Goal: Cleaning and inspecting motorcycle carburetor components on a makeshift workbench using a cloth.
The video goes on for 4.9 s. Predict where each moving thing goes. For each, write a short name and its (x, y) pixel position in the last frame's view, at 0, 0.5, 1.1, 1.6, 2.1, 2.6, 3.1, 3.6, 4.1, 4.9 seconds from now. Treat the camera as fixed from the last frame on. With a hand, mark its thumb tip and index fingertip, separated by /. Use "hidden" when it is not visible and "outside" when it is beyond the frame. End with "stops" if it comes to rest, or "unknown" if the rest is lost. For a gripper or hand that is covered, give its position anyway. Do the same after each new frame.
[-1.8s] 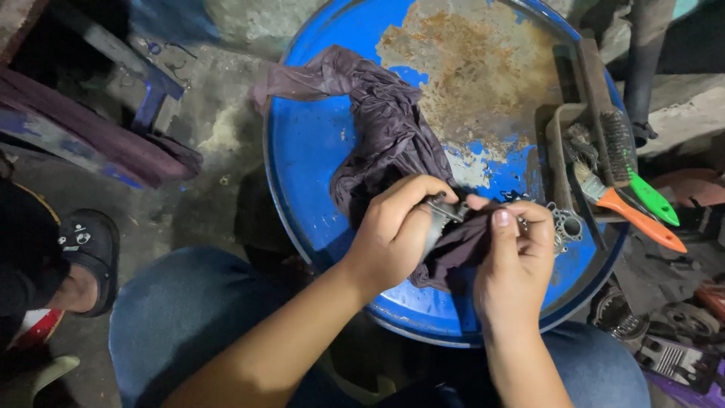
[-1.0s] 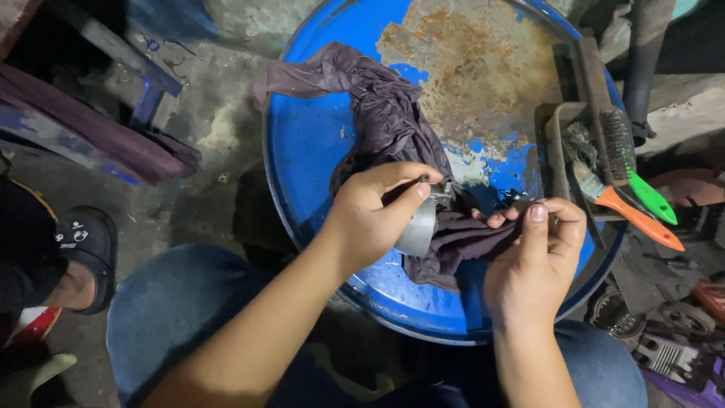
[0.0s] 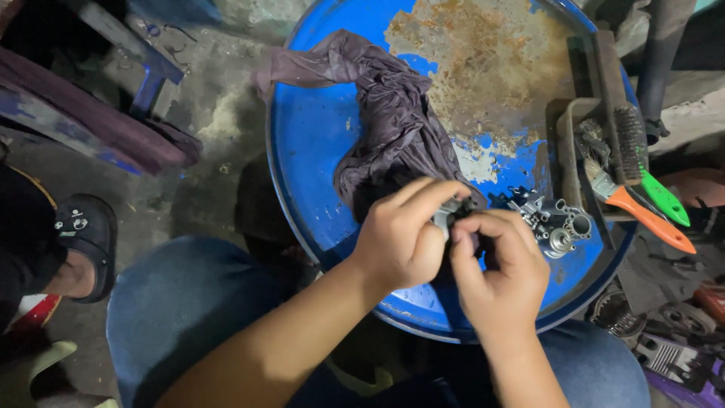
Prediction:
gray metal carburetor float bowl: (444, 216) (442, 210) (443, 209) (439, 209) (441, 210) (424, 228) (405, 193) (416, 190) (418, 194) (439, 213)
dark purple cloth: (394, 136) (398, 136) (396, 138) (396, 135) (402, 139) (404, 133) (417, 134) (406, 128) (399, 131) (399, 131)
left hand: (434, 220)/(463, 192) (422, 216)/(454, 189) (425, 216)/(455, 187) (421, 214)/(452, 187) (447, 225)/(457, 202) (449, 194)/(446, 195) (369, 141)/(396, 142) (376, 146)/(392, 154) (397, 174)/(420, 172) (420, 190)/(421, 163)
right hand: (462, 229)/(460, 228) (455, 236)/(451, 235) (451, 237)/(447, 236) (444, 250)/(439, 244) (463, 241)/(464, 236) (463, 253)/(469, 241) (509, 220)/(521, 230) (521, 223)/(524, 209) (486, 225)/(492, 214) (491, 220)/(496, 219)

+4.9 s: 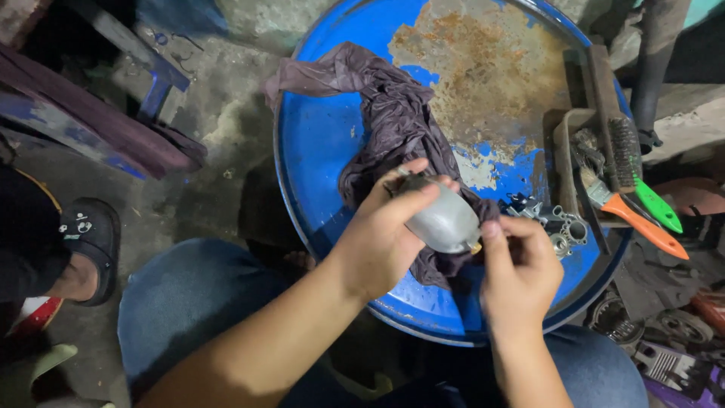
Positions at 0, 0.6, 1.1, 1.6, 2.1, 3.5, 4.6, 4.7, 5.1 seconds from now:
gray metal carburetor float bowl: (442, 218) (431, 199) (411, 197) (428, 239) (424, 243) (343, 120) (346, 133) stops
dark purple cloth: (403, 138) (401, 133) (410, 129) (403, 136) (404, 137) (416, 161) (408, 156) (408, 156) (421, 151)
left hand: (424, 195)/(424, 169) (413, 161)/(423, 176) (382, 146)/(395, 142) (434, 187)/(441, 182) (446, 200)/(453, 193) (316, 92)/(337, 85) (357, 152)/(334, 103) (358, 154)/(335, 106) (397, 152)/(393, 116)
right hand: (492, 225)/(496, 224) (494, 232)/(496, 231) (425, 256)/(422, 245) (510, 228)/(512, 221) (457, 242)/(469, 232) (502, 227)/(508, 222) (498, 224)/(502, 218) (495, 223)/(498, 219) (451, 229)/(467, 212)

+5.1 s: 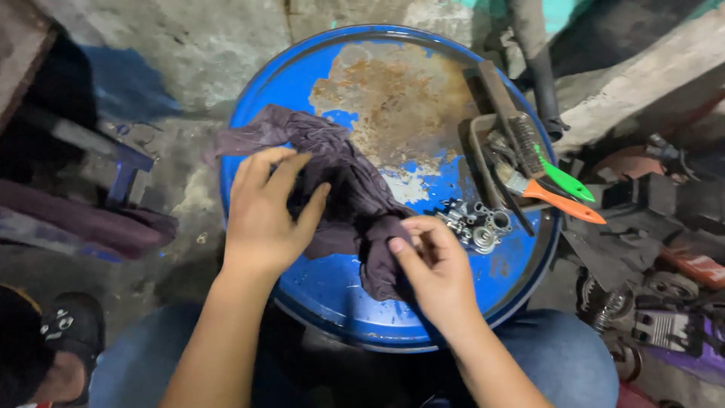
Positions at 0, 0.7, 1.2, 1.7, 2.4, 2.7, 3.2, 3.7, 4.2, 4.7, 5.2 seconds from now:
dark purple cloth: (349, 181) (341, 183) (340, 182) (341, 167) (351, 170) (335, 172) (335, 177) (334, 172) (371, 188) (363, 183) (351, 180)
silver carburetor body: (475, 224) (475, 224) (492, 228) (462, 201) (384, 219) (381, 227) (400, 241) (386, 231) (367, 257) (378, 275) (376, 274)
left hand: (322, 187)/(309, 158) (439, 272)/(441, 224) (477, 253)/(477, 224) (457, 217)/(453, 182) (355, 199)/(385, 209) (370, 213)/(391, 233) (393, 238)/(399, 250) (372, 229)/(371, 238) (377, 296)/(367, 228) (377, 297)/(387, 256) (383, 307)/(391, 241)
right hand: (391, 243)/(401, 225) (365, 293)/(362, 258) (373, 298)/(373, 301) (359, 294)/(348, 280) (507, 222)/(497, 213) (411, 283)/(400, 263) (449, 231)/(452, 214) (449, 219)/(446, 214) (568, 173)/(570, 169) (503, 197)/(502, 190) (401, 279)/(397, 248)

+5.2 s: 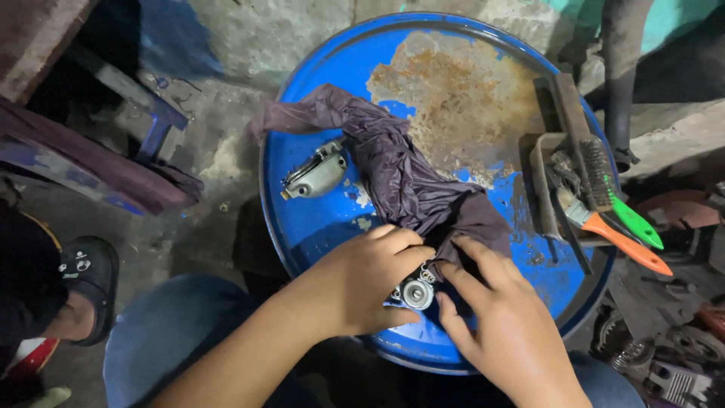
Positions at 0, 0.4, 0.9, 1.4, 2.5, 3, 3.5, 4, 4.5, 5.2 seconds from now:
silver carburetor body: (413, 287) (414, 285) (412, 283) (414, 281) (418, 276) (420, 277) (419, 275) (419, 275) (406, 274) (398, 277)
left hand: (415, 323)/(434, 253) (413, 315)/(432, 257) (412, 307)/(436, 256) (428, 315)/(425, 253) (427, 311)/(422, 253) (428, 311)/(420, 258) (424, 310)/(418, 252) (425, 307)/(417, 249) (388, 300)/(413, 235) (367, 292)/(374, 269)
right hand: (440, 298)/(440, 263) (444, 304)/(436, 266) (464, 266)/(455, 258) (441, 273)/(437, 266) (454, 278)/(452, 275) (455, 271)/(452, 267) (454, 268)/(452, 259) (451, 264)/(448, 256) (475, 271)/(472, 267) (419, 278)/(422, 276)

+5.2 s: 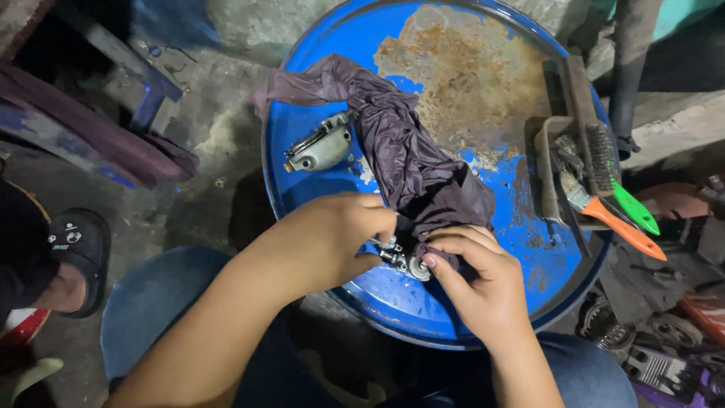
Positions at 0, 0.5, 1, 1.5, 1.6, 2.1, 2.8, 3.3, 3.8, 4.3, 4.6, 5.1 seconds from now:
dark purple cloth: (404, 153) (403, 154) (402, 155) (403, 155) (403, 154) (404, 154) (403, 156) (401, 149) (415, 165) (406, 153) (420, 162) (417, 163)
silver carburetor body: (403, 254) (405, 256) (402, 259) (401, 259) (401, 259) (400, 258) (401, 264) (415, 253) (428, 258) (430, 259) (429, 253) (433, 260)
left hand: (372, 268)/(380, 245) (383, 261)/(357, 268) (387, 261)/(372, 271) (384, 265)/(374, 264) (383, 257)/(369, 268) (387, 271)/(384, 258) (388, 289)/(365, 272) (416, 295)/(427, 224) (434, 291)/(425, 236) (438, 288)/(435, 220) (441, 273)/(426, 238) (457, 313)/(417, 253)
right hand: (425, 256)/(427, 253) (426, 255)/(428, 253) (423, 261)/(426, 254) (419, 268)/(427, 252) (419, 268)/(425, 252) (419, 270)/(425, 253) (426, 270)/(425, 262) (502, 233)/(506, 241) (592, 229)/(597, 239) (477, 229)/(481, 234) (614, 220)/(615, 232) (584, 221)/(576, 224)

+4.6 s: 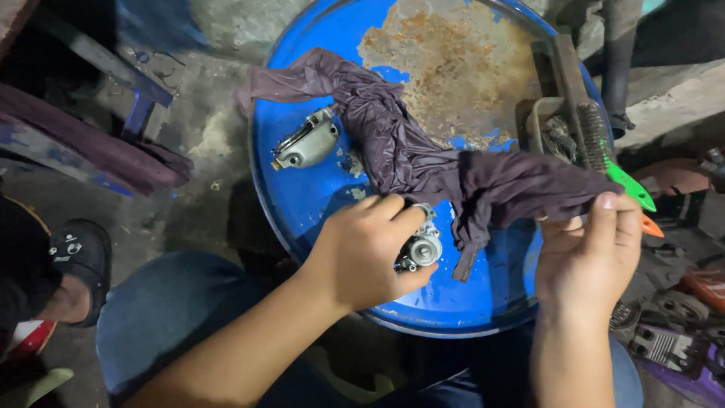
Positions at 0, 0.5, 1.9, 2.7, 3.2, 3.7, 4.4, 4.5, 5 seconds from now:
dark purple cloth: (408, 153) (404, 154) (393, 138) stops
silver carburetor body: (419, 244) (424, 250) (423, 234) (424, 241) (413, 227) (415, 235) stops
left hand: (433, 263)/(415, 229) (451, 302)/(408, 244) (421, 227)/(405, 208) (412, 281)/(438, 195) (420, 267)/(418, 202) (420, 272)/(427, 207) (424, 265)/(423, 200) (423, 262)/(426, 201) (418, 262)/(425, 199)
right hand: (605, 199)/(606, 211) (574, 201)/(566, 205) (498, 211)/(496, 210) (514, 207)/(510, 208) (481, 228)/(491, 234) (453, 253)/(450, 242) (445, 243)/(452, 242) (441, 234)/(451, 235) (446, 229)/(453, 222)

